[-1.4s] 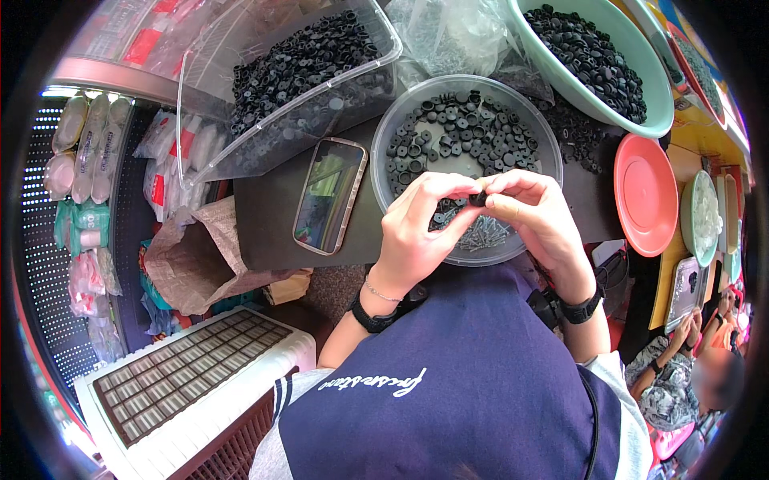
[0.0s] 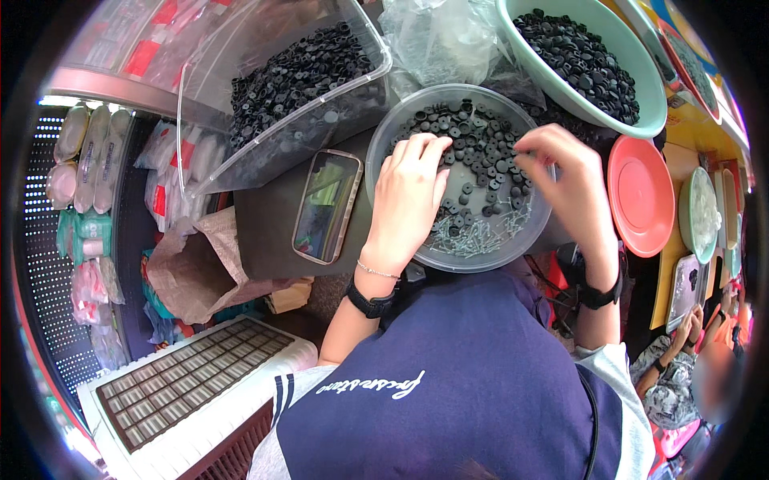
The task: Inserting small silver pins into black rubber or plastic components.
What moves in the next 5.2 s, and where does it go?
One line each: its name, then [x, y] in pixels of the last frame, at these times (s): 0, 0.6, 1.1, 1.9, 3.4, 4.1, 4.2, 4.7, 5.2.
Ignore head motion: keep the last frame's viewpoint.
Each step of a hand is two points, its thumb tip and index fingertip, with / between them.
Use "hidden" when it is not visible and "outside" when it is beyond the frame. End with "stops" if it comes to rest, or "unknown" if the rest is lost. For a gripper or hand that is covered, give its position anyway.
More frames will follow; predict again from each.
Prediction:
small black plastic component: hidden [451, 174] [458, 185] [467, 201] [467, 203] [474, 198] stops
left hand: [443, 172]/[447, 143] [462, 182]/[456, 162] [467, 196]/[462, 175] [468, 202]/[468, 188] [467, 205]/[471, 188] [477, 207]/[471, 187] [475, 209]/[471, 186] stops
right hand: [526, 161]/[523, 147] [509, 203]/[510, 201] [499, 194]/[501, 177] [487, 196]/[499, 187] [486, 206]/[507, 191] [486, 206]/[488, 169] [488, 205]/[492, 170] [484, 204]/[482, 192] [483, 213]/[484, 198]

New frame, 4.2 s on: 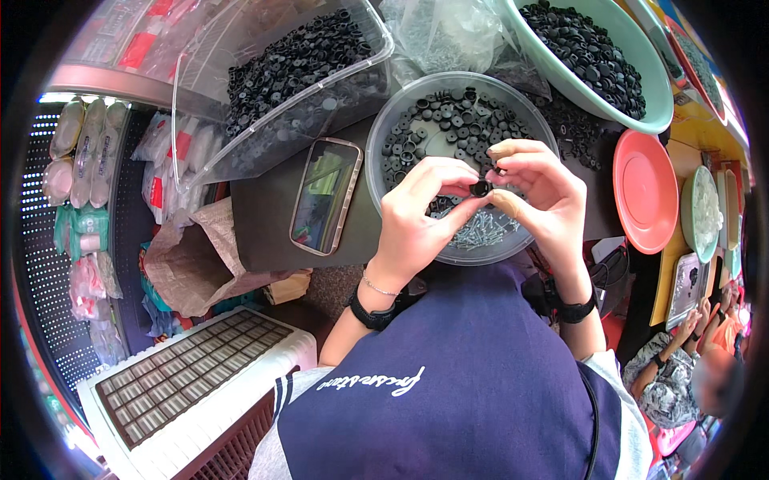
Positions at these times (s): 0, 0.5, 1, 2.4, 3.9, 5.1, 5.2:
left hand: [477, 200]/[473, 177] [472, 196]/[469, 174] [474, 198]/[468, 174] [445, 182]/[436, 151] [469, 198]/[470, 176] [465, 192]/[462, 169] [465, 193]/[461, 167]
right hand: [491, 196]/[496, 161] [487, 196]/[485, 183] [486, 205]/[487, 189] [564, 87]/[560, 70] [521, 175]/[524, 159] [477, 182]/[479, 167] [475, 183]/[477, 169]

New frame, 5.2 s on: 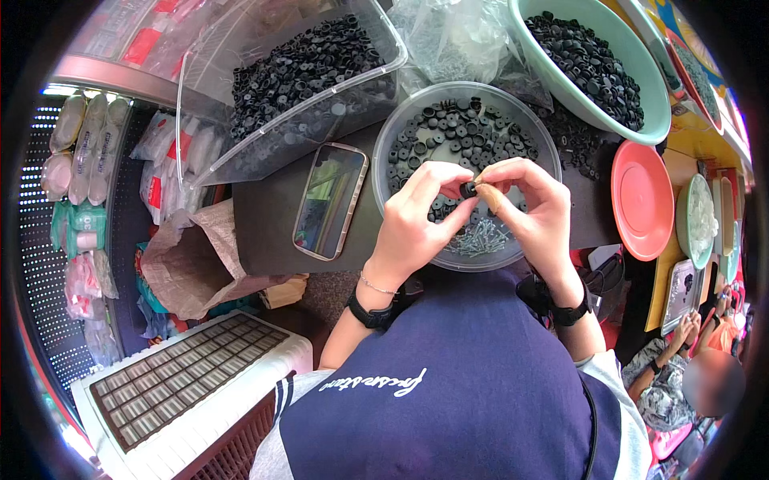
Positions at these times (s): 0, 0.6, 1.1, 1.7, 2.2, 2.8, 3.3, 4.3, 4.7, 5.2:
small black plastic component: [469, 190] [469, 190] [469, 191] [470, 191] [467, 187] [470, 194] [472, 198] [480, 210] [481, 202] hidden
left hand: [471, 201]/[467, 175] [472, 202]/[465, 176] [472, 202]/[464, 178] [470, 201]/[465, 177] [468, 196]/[460, 173] [468, 200]/[463, 181] [470, 204]/[464, 185] [473, 218]/[475, 186] [475, 213]/[476, 180] [475, 210]/[477, 186]
right hand: [481, 191]/[483, 177] [481, 193]/[485, 181] [480, 192]/[485, 182] [481, 194]/[481, 173] [487, 201]/[488, 183] [484, 201]/[484, 183] [481, 208]/[482, 198] [486, 214]/[507, 205] [485, 206]/[508, 200] [578, 95]/[572, 76]

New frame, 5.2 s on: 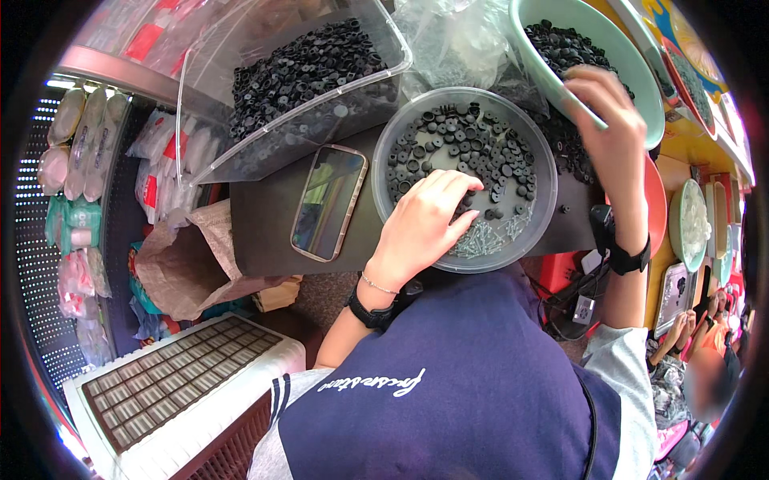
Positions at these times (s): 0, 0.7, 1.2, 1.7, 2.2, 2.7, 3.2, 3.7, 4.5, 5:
left hand: [473, 212]/[475, 188] [475, 202]/[475, 173] [474, 210]/[473, 190] [473, 208]/[471, 184] [472, 205]/[476, 178] [471, 206]/[470, 184] [469, 209]/[469, 197] [467, 204]/[461, 179] stops
right hand: [575, 101]/[569, 83] [505, 162]/[501, 145] [485, 201]/[479, 191] [520, 185]/[521, 179] [510, 190]/[514, 179] [499, 185]/[502, 171] [480, 200]/[484, 186] [488, 198]/[492, 176] [479, 208]/[478, 191] [479, 205]/[484, 189]

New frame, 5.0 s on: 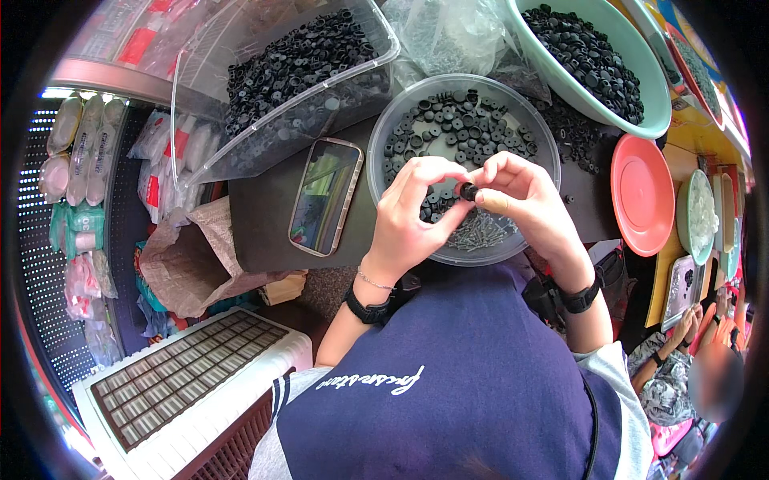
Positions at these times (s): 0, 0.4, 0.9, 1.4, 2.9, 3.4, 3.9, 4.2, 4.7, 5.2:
small black plastic component: hidden hidden hidden hidden hidden hidden hidden [492, 181] [471, 198] [475, 199]
left hand: [466, 196]/[457, 170] [466, 200]/[453, 172] [465, 198]/[461, 176] [466, 198]/[456, 170] outside outside outside [485, 244]/[474, 200] [471, 210]/[460, 191] [468, 211]/[466, 200]
right hand: [477, 197]/[482, 181] [479, 196]/[487, 183] [474, 194]/[489, 193] [471, 190]/[489, 192] [539, 154]/[532, 145] [531, 163]/[524, 154] [523, 164]/[527, 162] [499, 190]/[502, 179] [482, 205]/[483, 195] [489, 210]/[489, 201]

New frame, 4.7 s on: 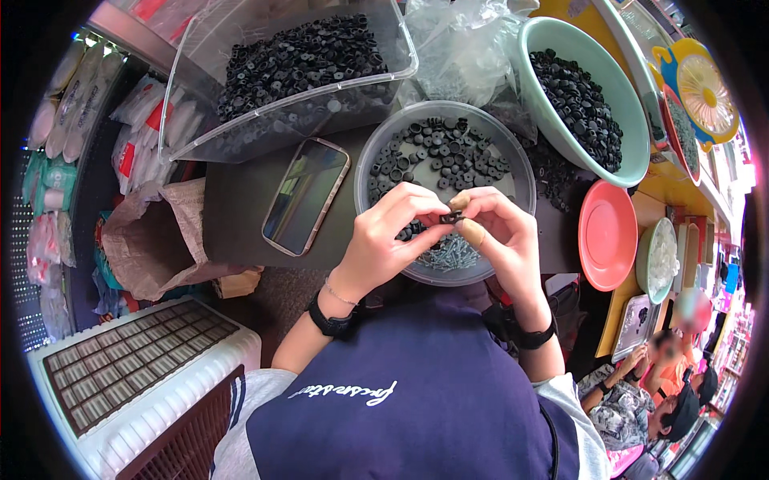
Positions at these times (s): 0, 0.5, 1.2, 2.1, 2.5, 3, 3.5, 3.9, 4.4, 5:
left hand: [447, 230]/[442, 210] [444, 231]/[446, 220] [440, 225]/[443, 208] [441, 222]/[436, 204] [441, 223]/[437, 205] [439, 224]/[438, 206] [443, 224]/[440, 203] [444, 224]/[440, 201] [441, 222]/[439, 200] [441, 227]/[429, 195]
right hand: [460, 227]/[462, 217] [466, 232]/[467, 224] [490, 203]/[489, 194] [469, 206]/[467, 192] [454, 217]/[457, 204] [452, 224]/[454, 214] [456, 221]/[466, 203] [458, 220]/[460, 199] [451, 227]/[452, 210] [454, 228]/[456, 217]

